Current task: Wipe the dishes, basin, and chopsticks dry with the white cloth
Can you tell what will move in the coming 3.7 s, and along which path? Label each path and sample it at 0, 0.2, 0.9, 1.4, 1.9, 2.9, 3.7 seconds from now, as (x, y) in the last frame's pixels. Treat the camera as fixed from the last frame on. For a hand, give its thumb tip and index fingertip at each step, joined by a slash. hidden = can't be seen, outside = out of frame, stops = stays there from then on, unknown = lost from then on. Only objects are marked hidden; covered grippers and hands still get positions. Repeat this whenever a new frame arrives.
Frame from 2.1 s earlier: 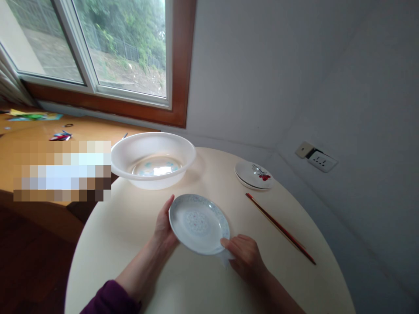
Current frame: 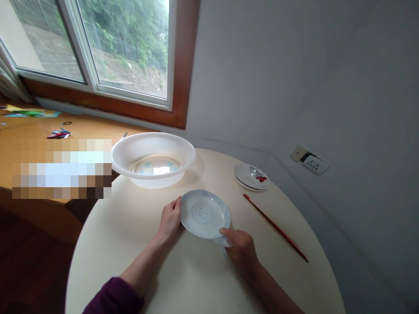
pale blue patterned plate: (205, 214) (204, 212) (206, 205) (210, 178) stops
white dish with red flowers: (251, 176) (251, 176) (251, 176) (251, 176) (251, 176) (251, 176) (254, 165)
white cloth: (223, 242) (224, 239) (223, 230) (218, 196) (221, 199) (240, 180) (268, 167)
right hand: (227, 236)/(219, 232) (227, 234)/(219, 229) (226, 227)/(219, 221) (220, 196)/(216, 193) (222, 196)/(218, 190) (239, 180)/(243, 185) (261, 162)/(257, 175)

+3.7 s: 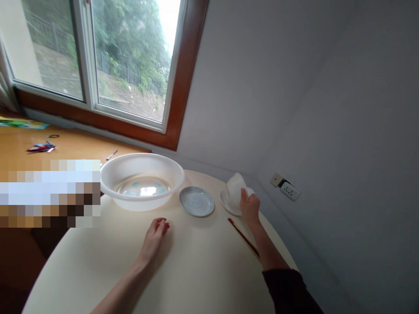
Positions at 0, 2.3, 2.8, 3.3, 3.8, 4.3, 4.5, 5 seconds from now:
white dish with red flowers: (237, 190) (178, 239) (179, 235) (180, 231) (182, 227) (178, 235) (179, 236) (183, 228)
white cloth: (249, 193) (190, 260) (171, 260) (184, 252) (186, 248) (188, 252) (189, 250) (188, 248)
left hand: (168, 219)/(167, 222) (168, 222)/(182, 220) unknown
right hand: (243, 187)/(240, 200) (193, 257)/(184, 251) (179, 267)/(166, 260) (188, 255)/(180, 250) (183, 257)/(179, 250) (191, 256)/(182, 252) (191, 255)/(185, 249) (186, 258)/(182, 250)

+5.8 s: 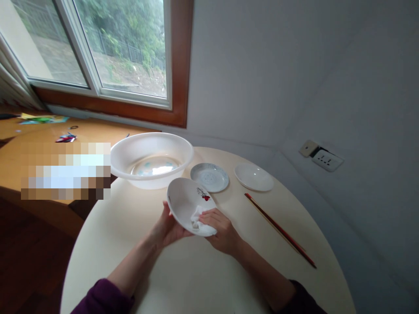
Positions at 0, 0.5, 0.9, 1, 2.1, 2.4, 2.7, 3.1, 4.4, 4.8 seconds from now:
white cloth: (201, 223) (197, 225) (202, 227) (202, 227) (201, 226) (200, 224) (199, 226) (205, 224) (215, 202) (231, 198)
left hand: (169, 203)/(198, 203) (169, 205)/(188, 194) unknown
right hand: (201, 230)/(197, 225) (199, 234)/(194, 225) (204, 236)/(200, 230) (203, 236)/(199, 230) (201, 238)/(200, 231) (198, 233)/(198, 226) (199, 234)/(196, 226) (203, 235)/(202, 227) (217, 217)/(218, 201) (224, 209)/(216, 203)

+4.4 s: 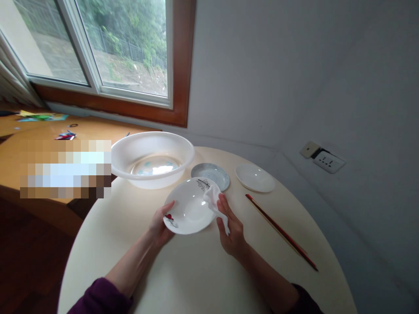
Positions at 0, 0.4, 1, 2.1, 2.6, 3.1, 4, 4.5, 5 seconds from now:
white dish with red flowers: (191, 206) (197, 212) (195, 214) (189, 238) (187, 237) (192, 230) (194, 225) (197, 228) (198, 222)
white cloth: (216, 203) (232, 200) (225, 210) (181, 187) hidden hidden hidden hidden hidden
left hand: (178, 203)/(184, 198) (187, 212)/(191, 209) (191, 209)/(185, 202) (192, 207)/(192, 206) (181, 202)/(172, 197) (178, 201)/(166, 209) (181, 201)/(174, 202) (186, 205)/(181, 205) (181, 202)/(179, 207)
right hand: (219, 219)/(220, 202) (225, 210)/(217, 204) (219, 233)/(223, 204) (198, 191)/(178, 207) (194, 212)/(171, 232) (213, 227)/(184, 226) (217, 213)/(210, 229) (216, 216)/(207, 213) (215, 214)/(211, 220)

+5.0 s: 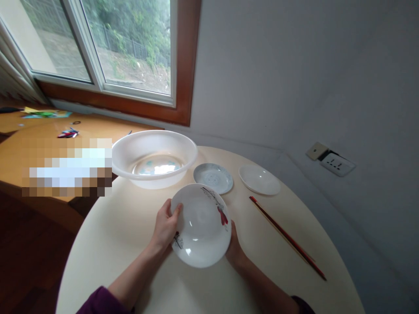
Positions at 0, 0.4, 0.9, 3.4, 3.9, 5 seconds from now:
white dish with red flowers: (200, 225) (199, 213) (199, 209) hidden (216, 174) (215, 176)
white cloth: hidden (233, 221) (234, 230) hidden (224, 200) (224, 198)
left hand: (184, 204)/(181, 209) (181, 202)/(182, 204) (179, 200)/(181, 204) (174, 199)/(177, 197) stops
right hand: (219, 218)/(214, 223) (226, 209)/(220, 210) (220, 220)/(218, 226) unknown

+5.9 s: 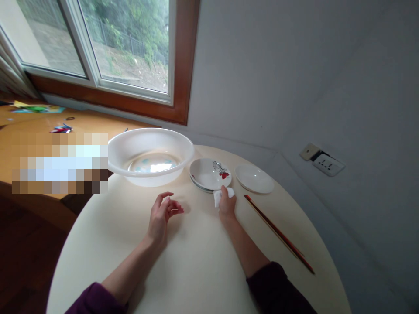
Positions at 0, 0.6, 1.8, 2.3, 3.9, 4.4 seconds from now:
plain white dish: (254, 179) (254, 179) (254, 179) (254, 179) (187, 212) (188, 216)
white cloth: (221, 196) (221, 196) (248, 180) (249, 188) (169, 214) (187, 216)
left hand: (170, 197)/(173, 195) (173, 198)/(174, 198) (170, 196)/(171, 198) (169, 196)/(171, 198) (169, 200)/(182, 205) (167, 201)/(182, 201)
right hand: (223, 185)/(220, 189) (222, 186)/(220, 189) (262, 170)/(257, 173) (245, 190)/(245, 187) (177, 234)/(168, 225) (190, 219)/(186, 212)

